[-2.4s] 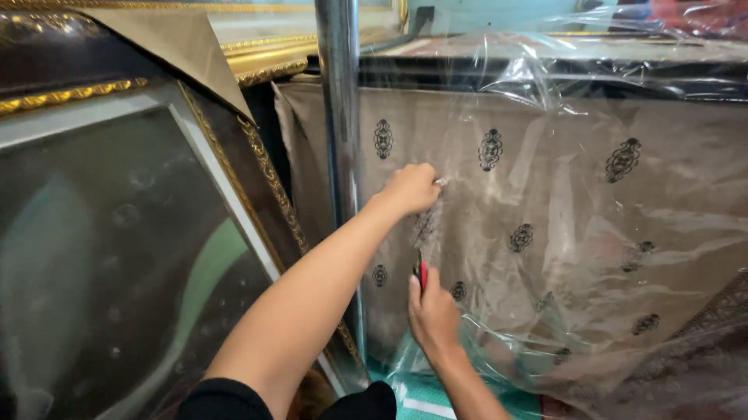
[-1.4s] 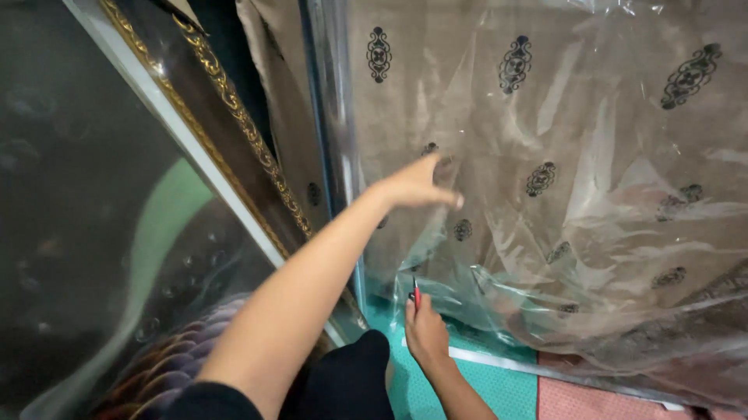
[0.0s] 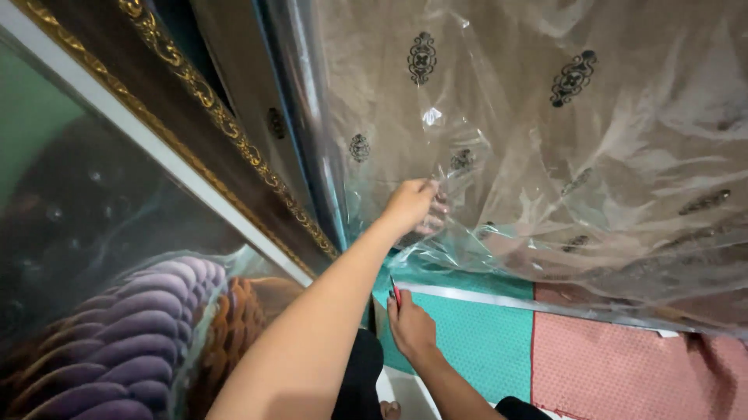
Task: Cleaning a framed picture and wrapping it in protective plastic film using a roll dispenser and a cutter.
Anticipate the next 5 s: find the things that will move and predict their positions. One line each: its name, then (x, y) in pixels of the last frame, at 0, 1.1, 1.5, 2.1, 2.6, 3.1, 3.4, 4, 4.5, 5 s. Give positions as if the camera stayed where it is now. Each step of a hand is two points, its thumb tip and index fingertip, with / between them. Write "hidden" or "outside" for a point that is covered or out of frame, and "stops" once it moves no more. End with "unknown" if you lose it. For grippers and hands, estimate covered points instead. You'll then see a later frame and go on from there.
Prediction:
clear plastic film sheet: (538, 163) (538, 173) (538, 170) (557, 168) (671, 123) stops
red utility cutter: (396, 296) (397, 335) (407, 329) (425, 319) (388, 324) (404, 287) (461, 253) outside hidden outside
left hand: (436, 183)/(447, 197) (434, 158)/(441, 153) (441, 159)/(443, 158) (433, 240)/(419, 230) (375, 289)/(374, 274) (397, 244)/(394, 259) (440, 194)/(428, 204) (663, 206)/(663, 232) unknown
right hand: (392, 300)/(399, 299) (393, 331)/(402, 339) (380, 293)/(384, 299) (414, 315)/(414, 329) (377, 293)/(377, 306) (414, 249)/(402, 261) (470, 219)/(459, 233) outside unknown

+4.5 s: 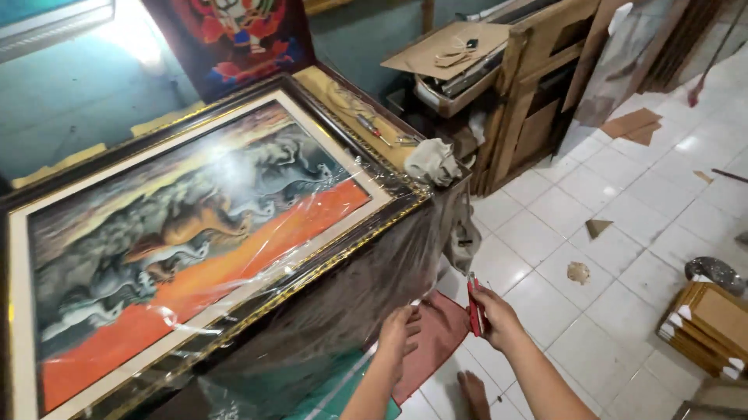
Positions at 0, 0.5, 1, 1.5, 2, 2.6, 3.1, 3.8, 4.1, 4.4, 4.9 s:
clear plastic film sheet: (327, 309) (327, 309) (327, 309) (327, 309) (327, 309) (327, 309) (338, 289) (329, 290) (299, 313) (288, 323) (280, 284)
red utility cutter: (475, 309) (476, 234) hidden hidden hidden hidden hidden hidden hidden hidden hidden
left hand: (407, 307)/(417, 308) (463, 245)/(471, 249) (404, 285)/(409, 285) outside outside outside (169, 398)/(171, 418) (171, 339)/(132, 366) (54, 401)/(36, 408) (7, 416)/outside outside
right hand: (471, 288)/(470, 287) (472, 222)/(475, 231) (442, 242)/(441, 256) (111, 417)/(102, 401) outside outside (274, 280)/(273, 276) (348, 181)/(355, 153) (342, 171)/(351, 159) (337, 189)/(334, 186) (374, 82)/(377, 81)

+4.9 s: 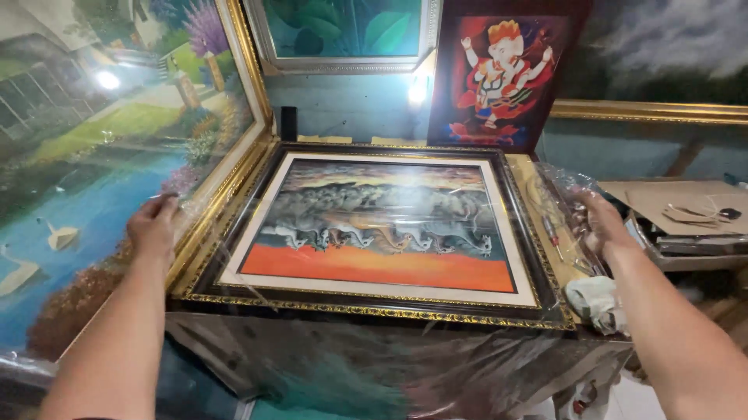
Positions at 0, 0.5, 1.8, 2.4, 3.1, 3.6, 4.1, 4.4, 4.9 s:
clear plastic film sheet: (386, 297) (406, 285) outside (557, 299) outside outside (463, 103) (414, 17) (417, 152)
left hand: (178, 200)/(175, 193) (189, 180)/(185, 178) (180, 386)/(176, 393) unknown
right hand: (577, 194)/(581, 194) (641, 183)/(644, 160) outside/(746, 309) unknown

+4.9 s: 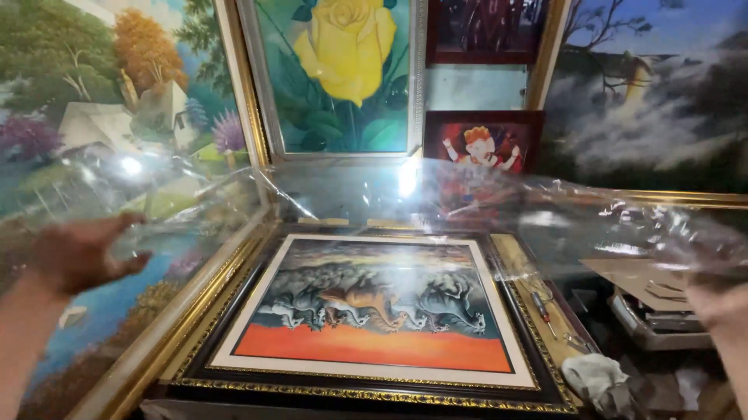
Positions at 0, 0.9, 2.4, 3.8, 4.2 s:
clear plastic film sheet: (403, 222) (388, 295) (378, 316) (372, 310) (372, 310)
white cleaning cloth: (596, 380) (596, 380) (596, 380) (601, 383) (672, 349)
left hand: (151, 258)/(140, 219) (206, 373)/(206, 338) (324, 342)/(310, 323) (607, 406)/(596, 382) (708, 327)/(671, 328)
right hand: (746, 250)/(718, 240) (577, 343)/(574, 323) (462, 353)/(464, 337) (636, 385)/(624, 353) (728, 353)/(699, 329)

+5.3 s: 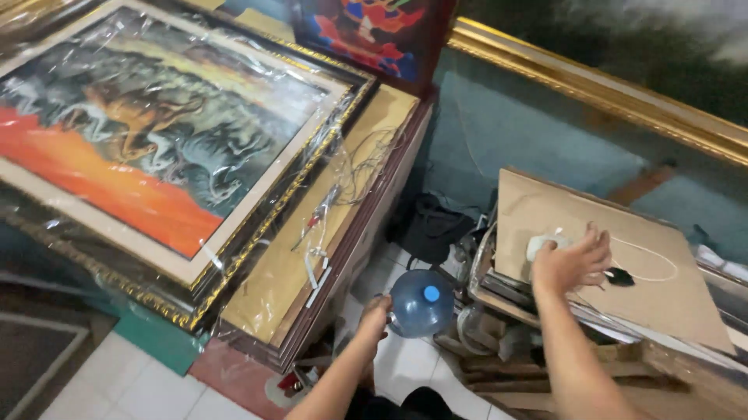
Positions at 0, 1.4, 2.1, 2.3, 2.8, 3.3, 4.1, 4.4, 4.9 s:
metal staple gun: hidden hidden (358, 337) (384, 319) (387, 313) (269, 281) (216, 247) (229, 229) (234, 211)
white plastic tool bag: (290, 385) (290, 385) (325, 360) (337, 361) outside outside hidden hidden hidden
left hand: (390, 296)/(391, 302) (351, 392)/(350, 383) (352, 370)/(342, 367) (378, 362)/(361, 361) (376, 314)/(358, 305) (270, 287)/(261, 289) (233, 258)/(212, 258) (245, 232)/(229, 240) (250, 212)/(232, 217)
right hand: (550, 248)/(591, 231) (326, 333)/(333, 329) (360, 325)/(366, 329) (404, 307)/(410, 311) (415, 264)/(419, 281) (286, 228)/(290, 230) (253, 136)/(256, 144) (247, 148)/(250, 120) (260, 212)/(237, 209)

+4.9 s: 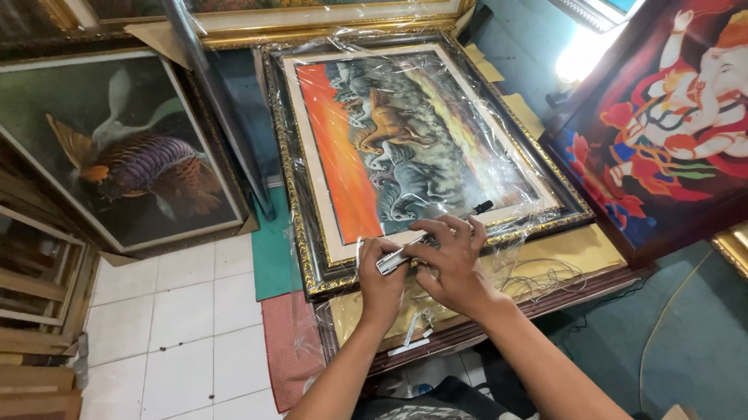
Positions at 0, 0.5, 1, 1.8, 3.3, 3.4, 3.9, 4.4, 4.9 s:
clear plastic film sheet: (409, 157) (409, 157) (409, 157) (409, 157) (420, 155) (420, 157) (419, 159) (425, 164) (432, 157)
metal staple gun: (407, 253) (416, 248) (452, 252) (582, 247) (564, 255) stops
left hand: (412, 258)/(399, 253) (419, 256)/(406, 252) (444, 266)/(429, 254) (531, 239)/(516, 219) (359, 228)/(338, 212) (358, 228)/(338, 212) (359, 228)/(338, 212) (359, 225)/(335, 210) (368, 209)/(346, 197)
right hand: (420, 265)/(407, 251) (502, 205)/(512, 190) (504, 238)/(475, 231) (561, 258)/(567, 252) (613, 187)/(594, 178) (624, 185)/(600, 171) (608, 196)/(606, 196) (639, 251)/(635, 254) (634, 206)/(644, 219)

